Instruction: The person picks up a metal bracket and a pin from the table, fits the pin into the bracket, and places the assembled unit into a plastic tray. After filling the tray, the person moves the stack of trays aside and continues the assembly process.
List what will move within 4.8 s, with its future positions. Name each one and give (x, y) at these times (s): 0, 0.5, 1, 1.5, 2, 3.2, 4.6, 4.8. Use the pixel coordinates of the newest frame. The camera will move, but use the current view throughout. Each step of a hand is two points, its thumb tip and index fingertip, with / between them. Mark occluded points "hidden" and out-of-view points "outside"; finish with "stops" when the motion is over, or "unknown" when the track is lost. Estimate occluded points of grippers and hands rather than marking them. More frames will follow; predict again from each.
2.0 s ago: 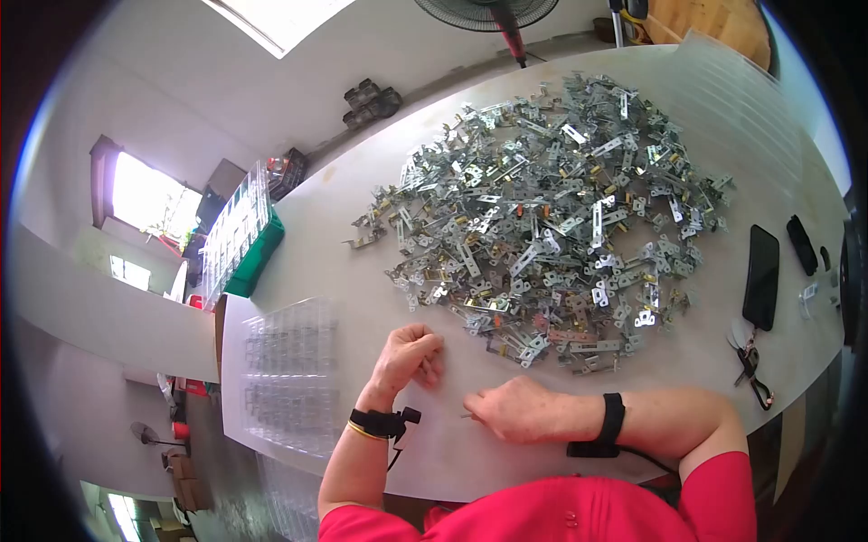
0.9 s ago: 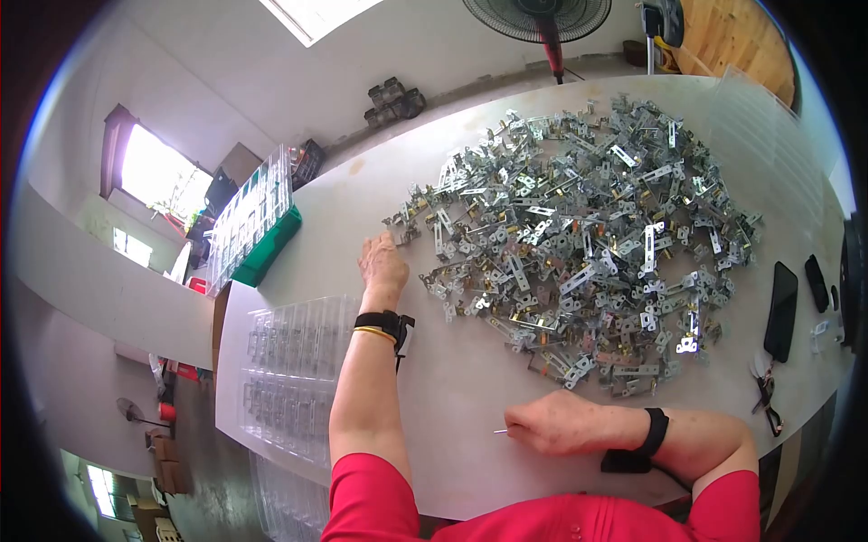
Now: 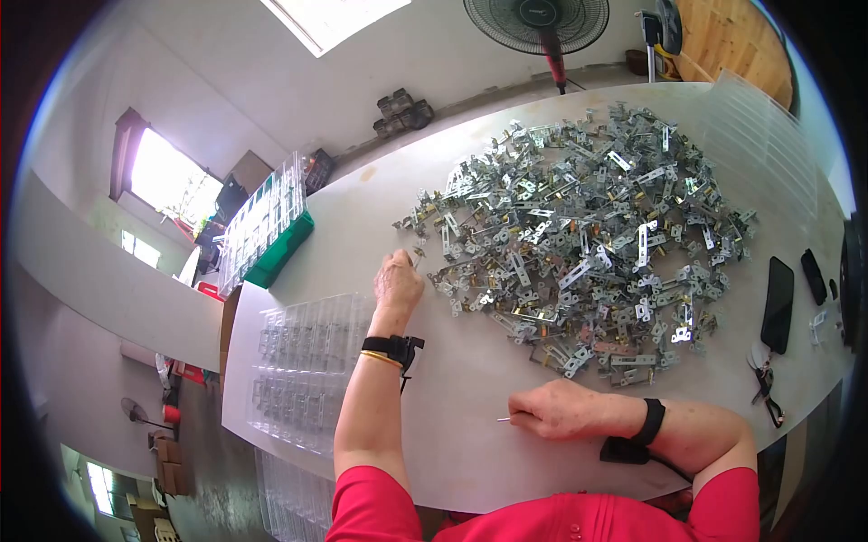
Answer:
slotted metal bracket: (416, 255) (492, 336) (484, 346) (495, 346) (497, 357) (498, 327) (515, 348) (488, 331)
thin metal pin tool: (505, 420) (505, 423) (515, 331) (503, 312) (499, 317) stops
left hand: (409, 268)/(406, 262) (490, 318)/(498, 317) (501, 338)/(498, 330) (505, 344)/(498, 335) (485, 326)/(513, 334) (488, 330)/(495, 333) (505, 345)/(510, 350) (470, 322)/(493, 335)
right hand: (514, 422)/(521, 415) (517, 423)/(523, 417) (523, 332)/(526, 334) (509, 313)/(514, 310) (511, 323)/(511, 319) (514, 333)/(518, 326) (518, 317)/(521, 318) (518, 319)/(521, 323)

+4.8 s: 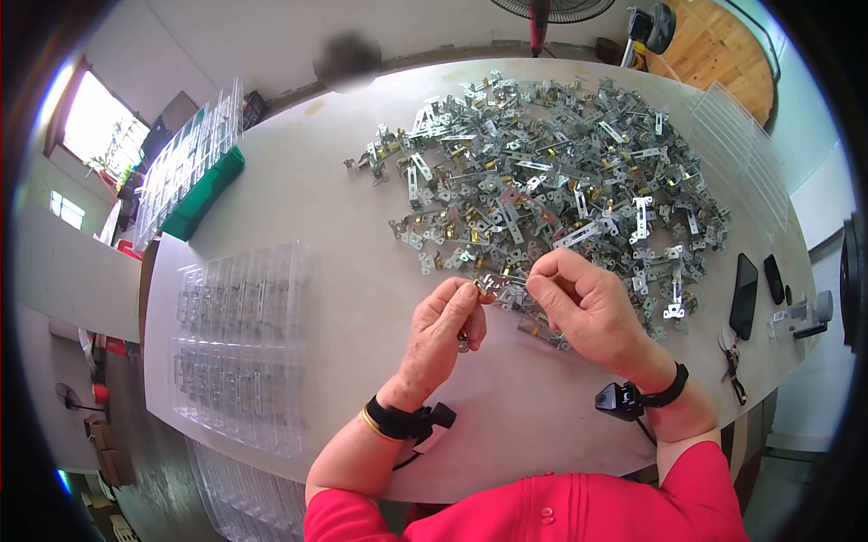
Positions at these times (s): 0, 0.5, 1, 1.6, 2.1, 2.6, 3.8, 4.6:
slotted metal bracket: (484, 294) (487, 292) (499, 296) (516, 318) (505, 311) (488, 334) (469, 316) (487, 301)
thin metal pin tool: (517, 280) (512, 285) (520, 289) (516, 301) (523, 281) (510, 307) (511, 284) (496, 306)
left hand: (464, 282)/(488, 300) (468, 284)/(487, 298) (480, 295)/(490, 307) (498, 311)/(500, 324) (493, 303)/(504, 322) (478, 293)/(510, 328) (468, 292)/(486, 298) (482, 303)/(494, 292)
right hand: (537, 283)/(536, 287) (531, 297)/(531, 292) (529, 296)/(526, 283) (527, 292)/(525, 312) (541, 280)/(546, 281) (525, 311)/(534, 299) (527, 291)/(526, 280) (516, 318)/(518, 310)

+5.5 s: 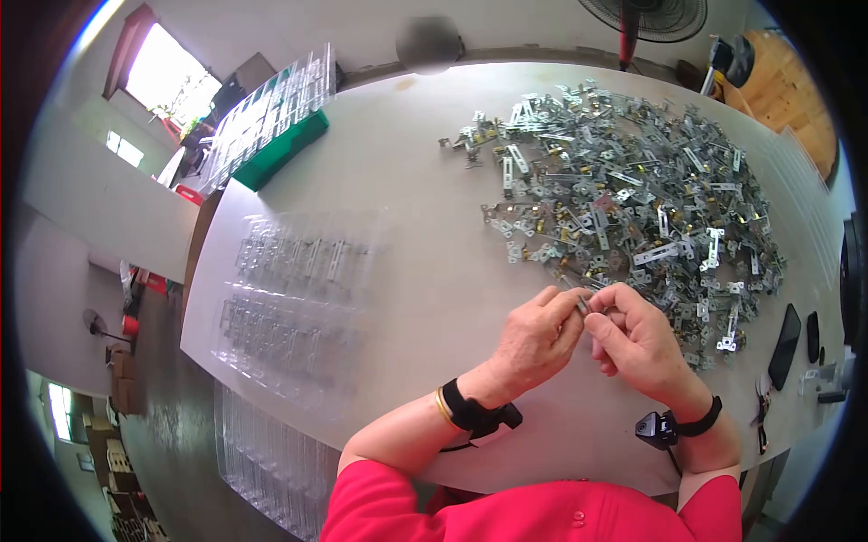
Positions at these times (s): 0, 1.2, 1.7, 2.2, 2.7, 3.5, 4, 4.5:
slotted metal bracket: (582, 306) (572, 307) (567, 300) (570, 299) (588, 315) (570, 322) (549, 295) (555, 293)
thin metal pin tool: (598, 313) (614, 288) (593, 299) (596, 309) (600, 302) (608, 290) (578, 322) (584, 306)
left hand: (578, 314)/(586, 294) (574, 307)/(582, 312) (565, 297)/(574, 300) (563, 300)/(569, 297) (575, 314)/(578, 308) (578, 312)/(590, 310) (538, 272)/(557, 266) (542, 275)/(564, 268)
right hand: (592, 320)/(591, 315) (631, 286)/(629, 298) (609, 315)/(613, 311) (610, 312)/(612, 310) (610, 310)/(596, 311) (619, 295)/(621, 299) (588, 330)/(596, 323) (595, 317)/(602, 309)

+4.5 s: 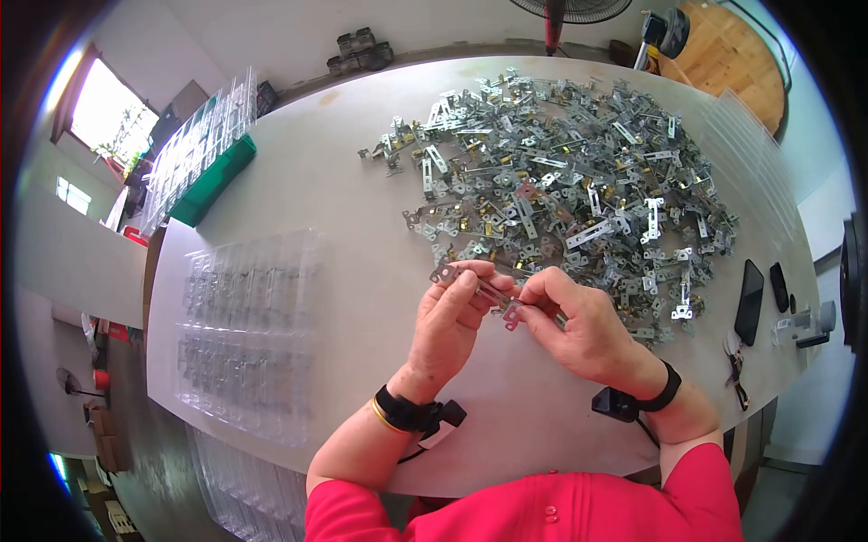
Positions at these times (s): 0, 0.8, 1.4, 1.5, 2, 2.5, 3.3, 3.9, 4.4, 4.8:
slotted metal bracket: (481, 291) (508, 322) (513, 292) (513, 291) (511, 290) (515, 288) (519, 295) (537, 319) (502, 284) (511, 290)
thin metal pin tool: (513, 301) (530, 311) (530, 284) (529, 287) (532, 291) (530, 291) (527, 293) (546, 272) (532, 283) (535, 290)
left hand: (464, 276)/(487, 265) (497, 292)/(520, 298) (498, 287)/(506, 299) (499, 288)/(507, 300) (497, 289)/(495, 292) (495, 288)/(496, 289) (515, 305)/(515, 301) (527, 317)/(526, 316) (488, 283)/(496, 290) (493, 289)/(499, 292)
right hand: (526, 310)/(533, 301) (550, 316)/(553, 301) (546, 294)/(551, 286) (542, 297)/(548, 288) (540, 304)/(549, 281) (540, 304)/(542, 276) (538, 304)/(541, 296) (563, 275)/(573, 279) (549, 299)/(554, 295) (552, 300)/(555, 294)

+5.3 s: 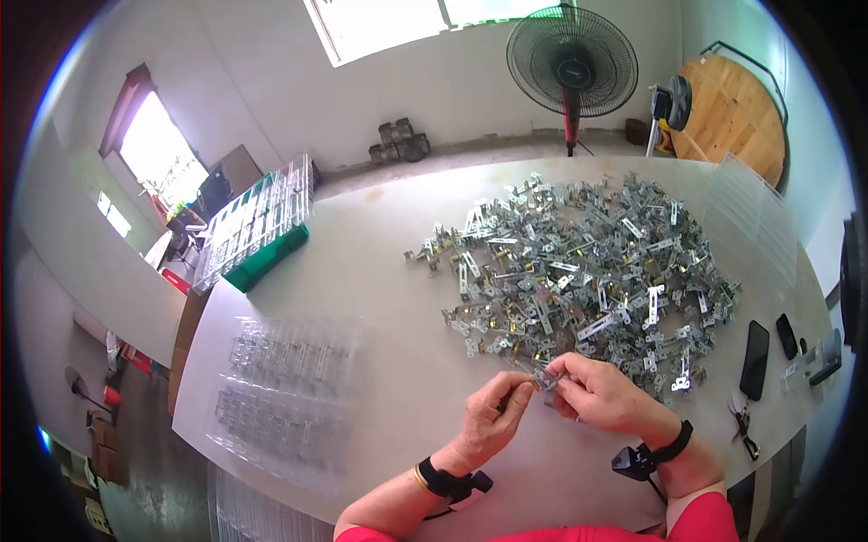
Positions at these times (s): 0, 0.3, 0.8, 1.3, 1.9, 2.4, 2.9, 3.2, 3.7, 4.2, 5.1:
slotted metal bracket: (541, 385) (543, 390) (542, 389) (518, 398) (516, 386) (525, 371) (540, 385) (554, 383) (558, 410) (555, 423) (311, 441)
thin metal pin tool: hidden hidden hidden (552, 370) (565, 342) (546, 367) (559, 379) (575, 382) (577, 401) (563, 429) (538, 470)
left hand: (527, 385)/(529, 380) (533, 392)/(532, 389) (538, 394)/(532, 389) (536, 397)/(530, 378) (529, 387)/(529, 378) (527, 383)/(520, 369) (545, 393)/(537, 378) (552, 395)/(541, 380) (551, 416)/(549, 412) (554, 429)/(549, 415) (316, 451)/(308, 448)
right hand: (564, 381)/(553, 373) (558, 378)/(553, 386) (561, 373)/(562, 376) (560, 368)/(562, 374) (576, 345)/(579, 344) (558, 373)/(563, 370) (572, 384)/(575, 382) (583, 387)/(586, 389) (591, 403)/(583, 406) (576, 414)/(567, 416) (550, 467)/(549, 471)

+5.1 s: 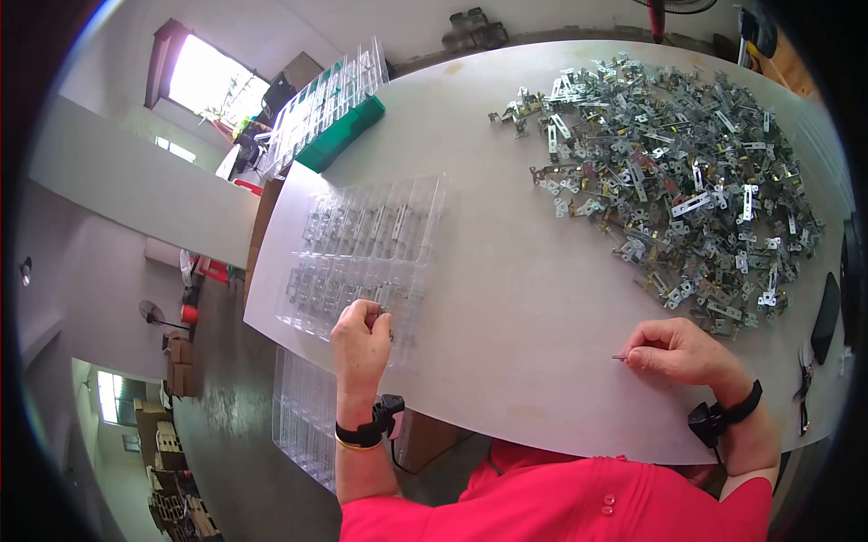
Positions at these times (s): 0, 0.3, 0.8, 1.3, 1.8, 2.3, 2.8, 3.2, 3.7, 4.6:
slotted metal bracket: (380, 304) (386, 308) (403, 309) (403, 309) (403, 309) (403, 309) (403, 309) (403, 309) (403, 309) hidden
left hand: (385, 316)/(377, 313) (391, 315)/(382, 311) (396, 319)/(384, 311) (600, 333)/(593, 316) (734, 529)/(754, 505) (748, 509)/(765, 493) (755, 520)/(761, 504) unknown

